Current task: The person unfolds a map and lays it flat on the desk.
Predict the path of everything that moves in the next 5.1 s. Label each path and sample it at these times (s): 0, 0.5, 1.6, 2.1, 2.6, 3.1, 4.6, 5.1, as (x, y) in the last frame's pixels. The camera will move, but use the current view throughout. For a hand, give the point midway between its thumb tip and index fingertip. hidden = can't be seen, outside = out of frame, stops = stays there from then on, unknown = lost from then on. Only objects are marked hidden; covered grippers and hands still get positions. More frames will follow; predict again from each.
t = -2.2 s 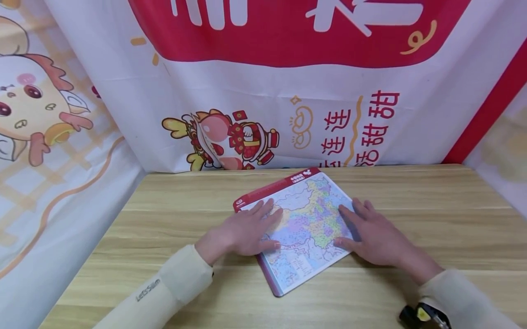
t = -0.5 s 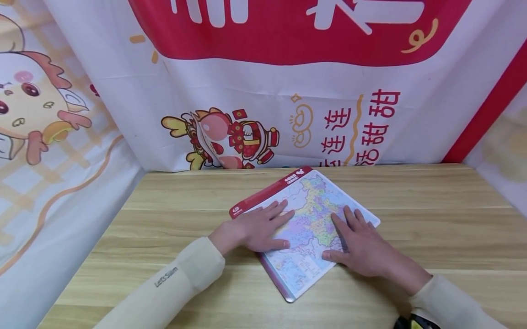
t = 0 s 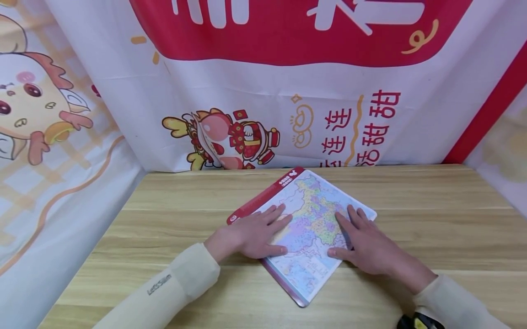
right hand: (326, 231) (328, 228) (331, 223) (328, 224) (317, 237) (318, 236) (330, 225) unknown

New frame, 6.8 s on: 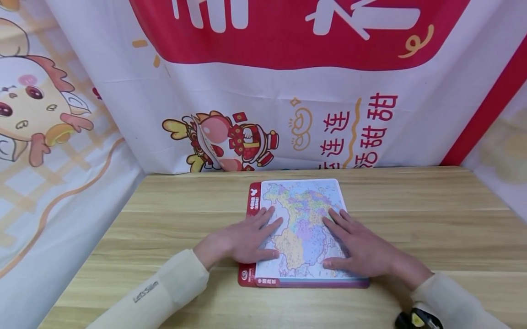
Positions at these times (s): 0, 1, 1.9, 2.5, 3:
right hand: (317, 238) (321, 228) (347, 211) stops

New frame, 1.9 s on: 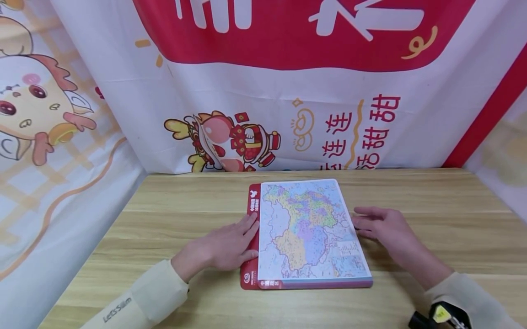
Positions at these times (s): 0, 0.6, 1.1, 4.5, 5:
folding map of China with red border: (299, 230) (300, 229) (301, 228) (333, 216) (323, 216)
right hand: (349, 213) (348, 211) (347, 211) (426, 204) (429, 207)

